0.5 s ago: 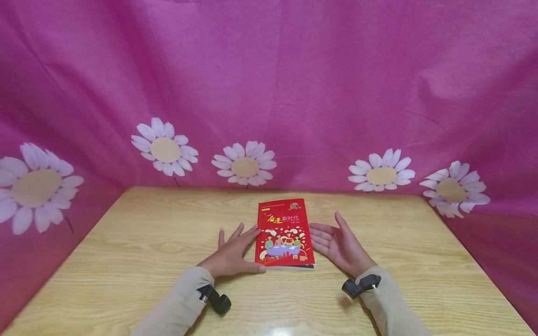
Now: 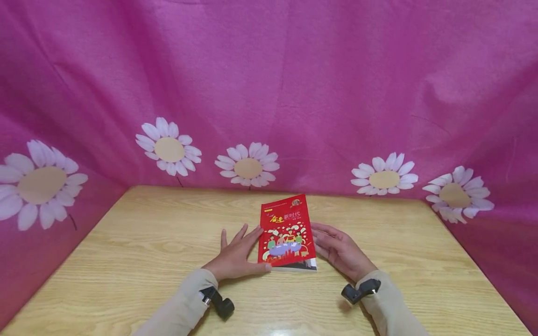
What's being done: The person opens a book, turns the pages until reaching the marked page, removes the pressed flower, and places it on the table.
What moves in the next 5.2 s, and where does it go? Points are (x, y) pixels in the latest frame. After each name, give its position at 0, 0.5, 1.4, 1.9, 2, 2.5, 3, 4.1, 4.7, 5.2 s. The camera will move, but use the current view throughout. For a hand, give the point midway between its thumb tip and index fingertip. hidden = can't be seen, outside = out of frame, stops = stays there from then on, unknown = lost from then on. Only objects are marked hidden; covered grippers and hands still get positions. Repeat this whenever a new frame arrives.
red paperback book: (287, 233) (285, 232) (271, 233) (260, 233) (260, 233) (260, 234) stops
left hand: (270, 242) (262, 228) (221, 206) (211, 204) (208, 205) (219, 205) (232, 209) (251, 228) unknown
right hand: (316, 226) (298, 229) (258, 247) (248, 250) (247, 251) (245, 256) (249, 251) (303, 241) stops

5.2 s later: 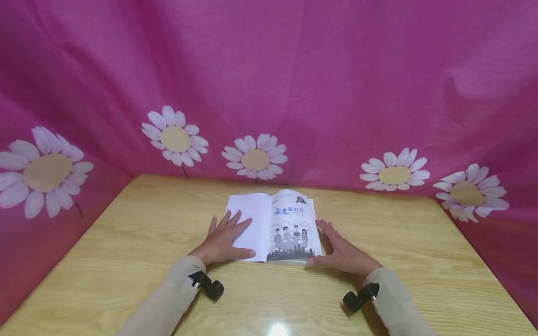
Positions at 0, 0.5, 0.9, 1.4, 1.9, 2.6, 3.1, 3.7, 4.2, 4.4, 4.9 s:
right hand: (314, 235) (310, 233) (309, 231) (295, 226) (273, 231) (260, 236) (257, 240) (256, 241) (260, 240) (275, 239) (307, 238)

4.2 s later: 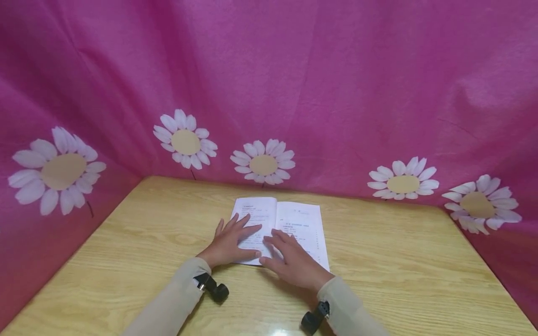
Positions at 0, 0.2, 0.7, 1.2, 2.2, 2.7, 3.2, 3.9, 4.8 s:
right hand: (266, 244) (281, 243) (313, 244) (317, 245) (321, 239) (322, 249) (320, 245) (315, 240) (278, 253)

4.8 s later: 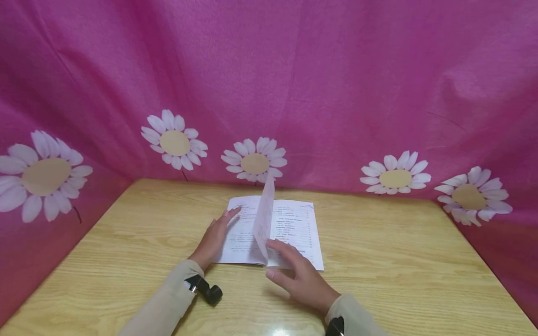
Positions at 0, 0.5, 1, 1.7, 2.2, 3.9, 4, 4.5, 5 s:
left hand: (240, 208) (231, 203) (236, 205) (254, 225) (254, 228) unknown
right hand: (270, 253) (263, 263) (261, 264) (269, 254) (306, 240) unknown

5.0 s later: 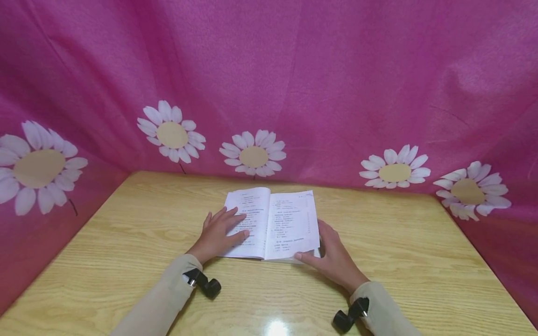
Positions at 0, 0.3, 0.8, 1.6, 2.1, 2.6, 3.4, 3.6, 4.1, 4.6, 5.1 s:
right hand: (301, 233) (301, 234) (283, 228) (258, 237) (256, 244) (257, 245) (274, 237) (293, 236) (308, 240) unknown

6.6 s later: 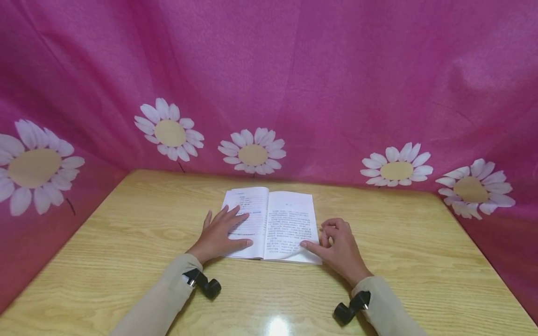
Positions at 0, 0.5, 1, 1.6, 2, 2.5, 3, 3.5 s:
right hand: (314, 242) (317, 228) (302, 232) (267, 239) (262, 244) (257, 252) (254, 254) (252, 256)

